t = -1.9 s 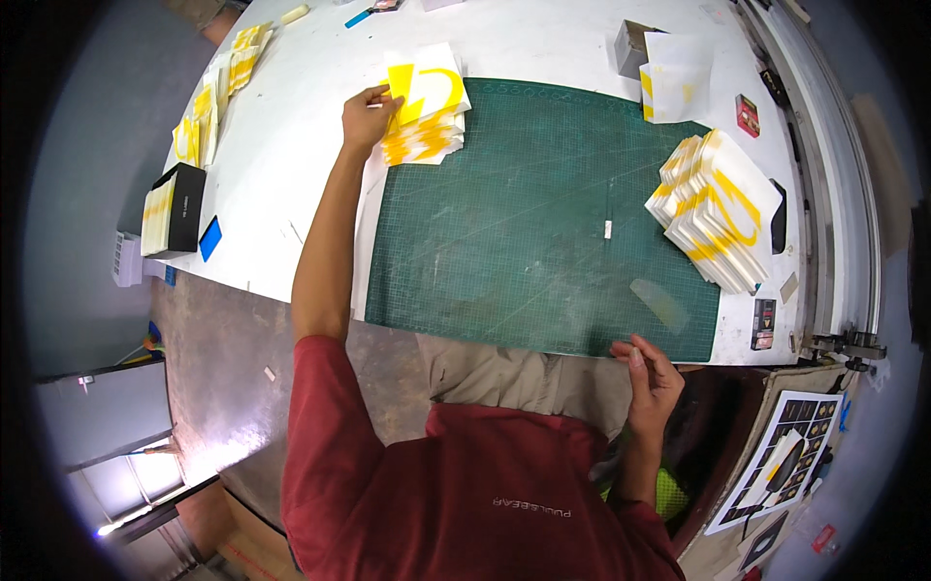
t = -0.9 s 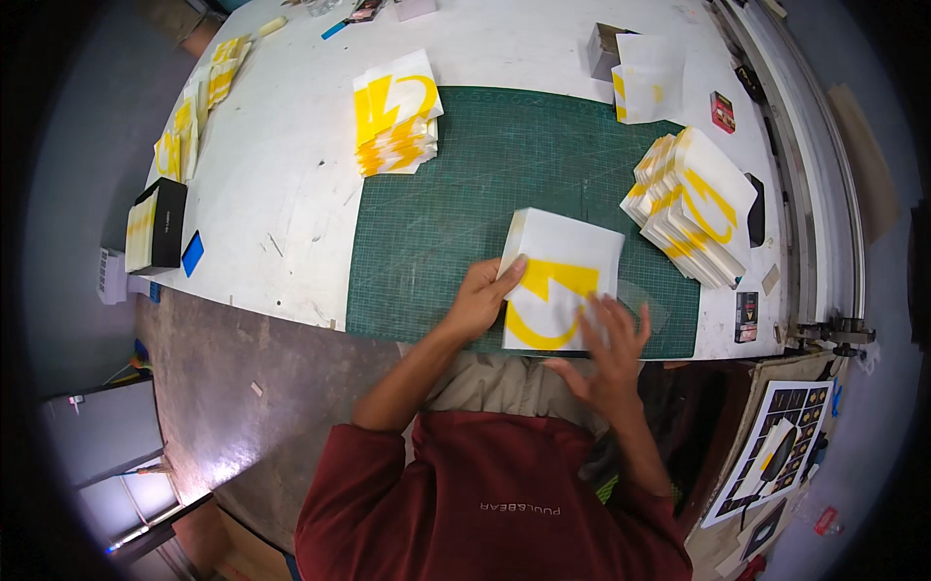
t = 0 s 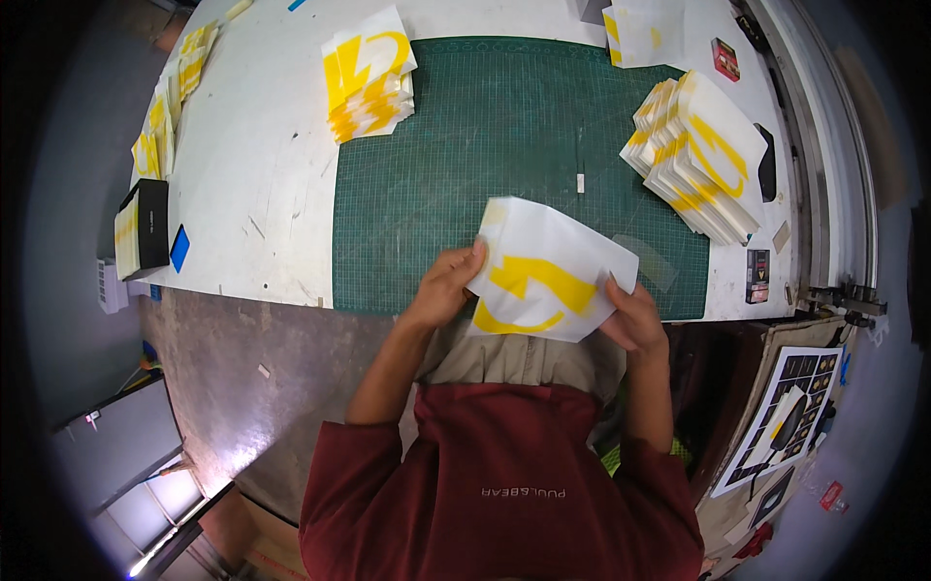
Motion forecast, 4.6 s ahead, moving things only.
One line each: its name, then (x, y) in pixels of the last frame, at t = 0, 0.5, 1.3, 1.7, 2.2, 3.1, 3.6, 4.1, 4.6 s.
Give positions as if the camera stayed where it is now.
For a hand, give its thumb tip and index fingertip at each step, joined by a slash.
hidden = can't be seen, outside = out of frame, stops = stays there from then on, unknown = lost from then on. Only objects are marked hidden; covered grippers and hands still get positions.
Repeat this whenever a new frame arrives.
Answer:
white paper bag with yellow logo: (550, 272) (533, 280) (537, 236) (536, 245) (531, 206) (527, 216) (529, 221) (528, 211) (530, 206)
left hand: (475, 238)/(509, 258) (482, 249)/(491, 250) (489, 223)/(503, 228) (476, 212)/(504, 222) (513, 278)/(512, 230) (527, 320)/(521, 256) (521, 305)/(496, 247) (532, 281)/(542, 247) (503, 262)/(504, 168)
right hand: (608, 281)/(585, 257) (588, 243)/(553, 243) (597, 259)/(581, 251) (599, 242)/(583, 231) (564, 229)/(574, 223) (549, 307)/(556, 268) (568, 310)/(580, 274) (615, 161)/(609, 140) (552, 259)/(564, 168)

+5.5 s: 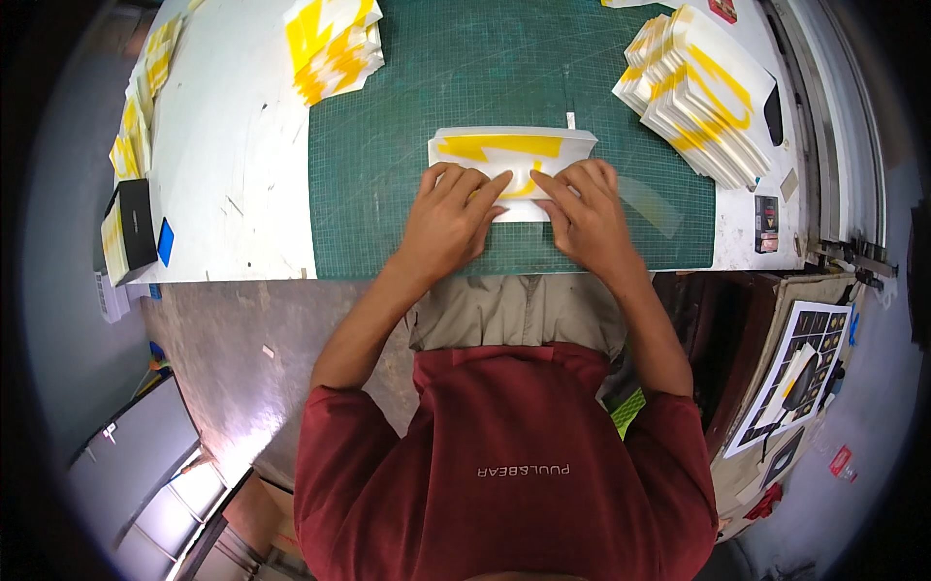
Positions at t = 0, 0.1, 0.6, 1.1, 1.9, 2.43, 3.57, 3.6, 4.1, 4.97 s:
translucent plastic creasing tool: (650, 206) (650, 206) (650, 206) (650, 206) (650, 206) (650, 206) (650, 206) (650, 206) (651, 215) (587, 150)
left hand: (492, 217)/(503, 178) (485, 217)/(501, 184) (508, 250)/(499, 199) (504, 248)/(499, 195) (522, 249)/(508, 195) (514, 246)/(497, 187) (511, 204)/(472, 131) (514, 205)/(471, 131) (514, 200)/(478, 124) (518, 215)/(499, 170)
right hand: (549, 211)/(537, 174) (549, 218)/(539, 185) (533, 249)/(534, 203) (531, 249)/(535, 201) (537, 249)/(538, 200) (556, 254)/(565, 207) (497, 185)/(513, 133) (503, 192)/(520, 138) (651, 227)/(670, 231) (598, 170)/(605, 164)

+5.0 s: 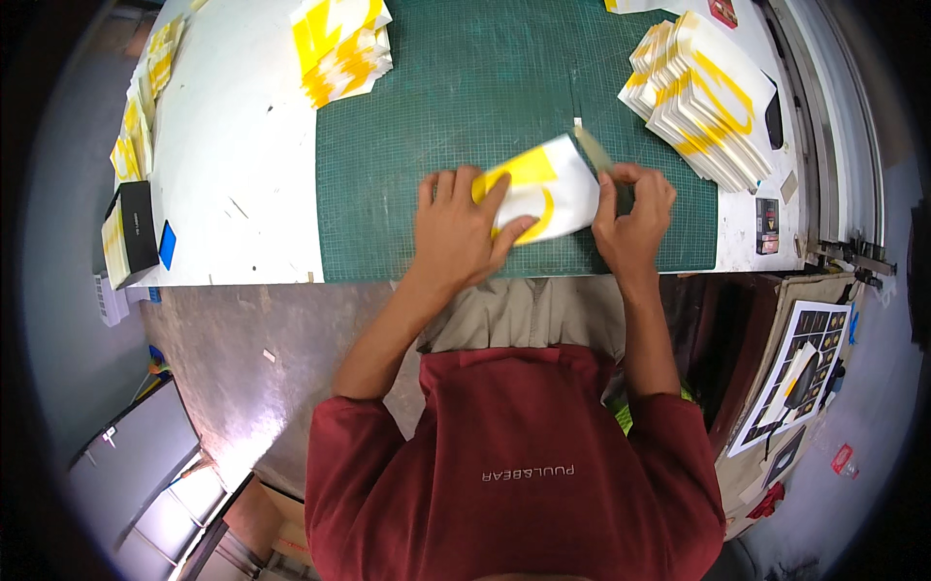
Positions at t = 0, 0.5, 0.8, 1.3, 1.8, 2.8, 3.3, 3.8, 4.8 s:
white paper bag with yellow logo: (532, 193) (531, 190) (523, 188) (524, 190) (520, 186) (511, 168) (531, 196) (334, 3) (337, 21)
white paper bag with yellow logo: (730, 81) (730, 81) (730, 81) (730, 81) (730, 81) (730, 81) (730, 81) (730, 81) (557, 187)
translucent plastic creasing tool: (595, 155) (585, 168) (519, 196) (549, 225) (574, 110) (550, 206) (621, 188) stops
left hand: (526, 220)/(507, 175) (505, 200)/(478, 168) (484, 182)/(500, 147) (488, 211)/(506, 147) (487, 215)/(495, 144) (522, 228)/(532, 166) (526, 284)/(539, 259) (331, 37)/(301, 36) (507, 180)/(531, 198)
right hand: (604, 175)/(612, 169) (603, 194)/(606, 190) (549, 208)/(543, 202) (568, 243)/(561, 235) (590, 128)/(595, 121) (575, 217)/(574, 196) (583, 225)/(579, 219) (653, 185)/(670, 155) (624, 207)/(646, 180)

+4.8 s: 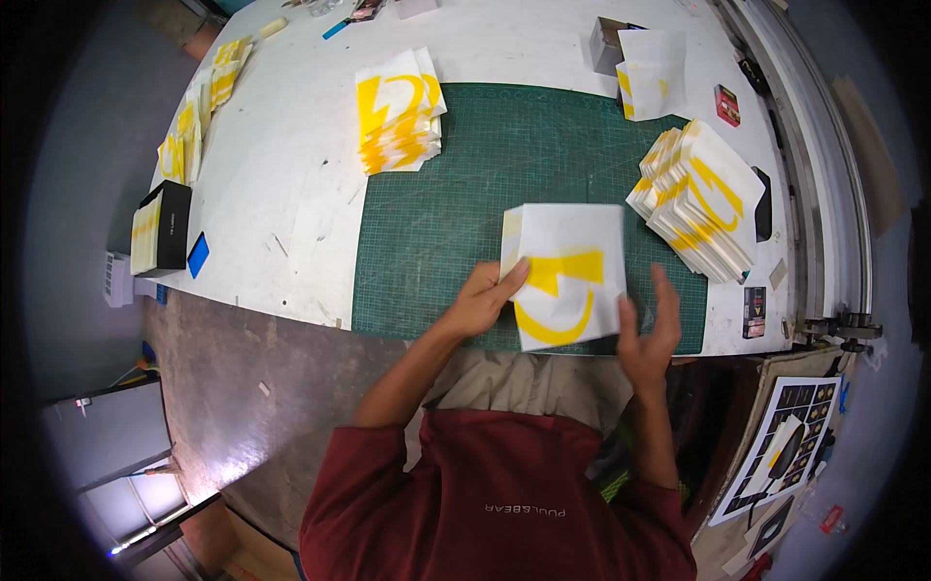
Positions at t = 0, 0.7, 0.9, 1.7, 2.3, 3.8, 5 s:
white paper bag with yellow logo: (566, 276) (563, 309) (548, 306) (539, 262) (536, 252) (548, 261) (541, 264)
left hand: (525, 267)/(543, 284) (489, 281)/(514, 303) (479, 277)/(495, 272) (480, 238)/(494, 225) (527, 324)/(533, 287) (561, 353)/(550, 303) (503, 322)/(511, 207)
right hand: (621, 297)/(642, 274) (597, 334)/(591, 309) (606, 304)/(582, 287) (582, 313)/(583, 283) (578, 300)/(595, 279) (615, 297)/(642, 267) (557, 288)/(589, 222)

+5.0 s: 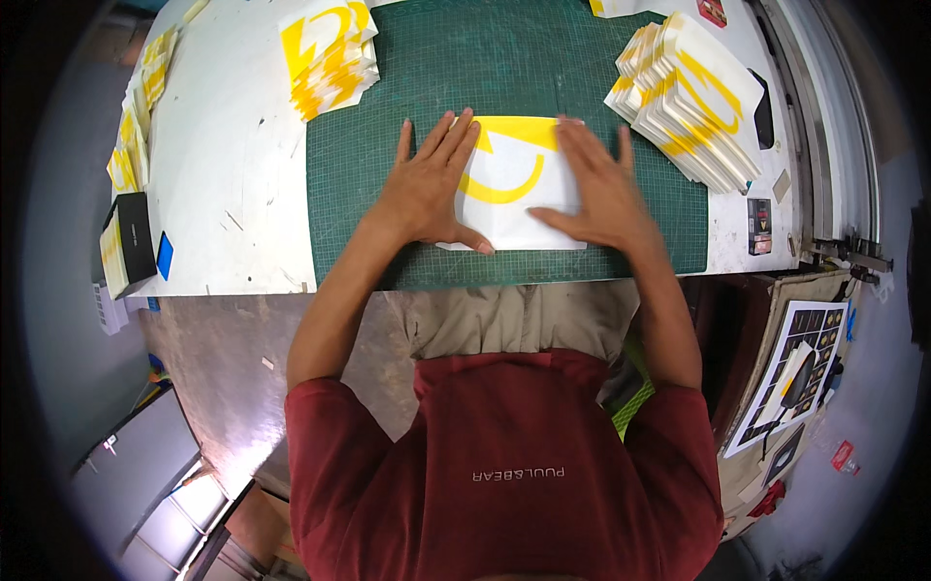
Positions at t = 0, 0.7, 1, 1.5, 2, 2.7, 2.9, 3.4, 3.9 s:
left hand: (481, 253)/(471, 124) (503, 235)/(504, 183) (507, 224)/(505, 172) (473, 219)/(473, 178) (484, 230)/(489, 213) (516, 268)/(514, 225) (516, 272)/(514, 227) (514, 270)/(514, 227) (523, 273)/(513, 225)
right hand: (536, 207)/(565, 129) (546, 225)/(540, 193) (543, 218)/(542, 185) (559, 210)/(546, 197) (565, 231)/(556, 220) (552, 258)/(539, 237) stops

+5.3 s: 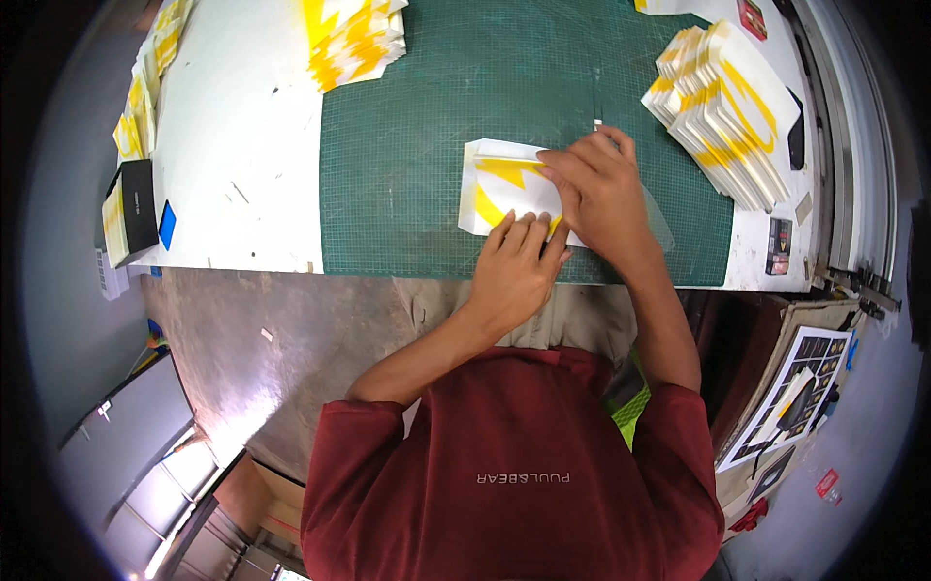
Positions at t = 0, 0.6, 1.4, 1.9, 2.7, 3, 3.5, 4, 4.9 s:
white paper bag with yellow logo: (535, 192) (532, 194) (545, 193) (545, 193) (550, 191) (550, 184) stops
translucent plastic creasing tool: (658, 221) (658, 221) (662, 221) (631, 223) (660, 157) (579, 178) (571, 206) (593, 97) (551, 235)
left hand: (560, 253)/(564, 221) (548, 224)/(518, 149) (497, 238)/(497, 170) (504, 239)/(488, 165) (507, 237)/(500, 170) (526, 233)/(517, 190) (531, 207)/(532, 138) (533, 218)/(531, 131) (537, 237)/(542, 145)
right hand: (547, 175)/(544, 156) (536, 176)/(549, 135) (659, 237)/(686, 239) (627, 248)/(638, 228) (654, 175)/(674, 154) (600, 201)/(596, 184) (600, 235)/(590, 215) (605, 120)/(604, 110) (576, 242)/(570, 222)

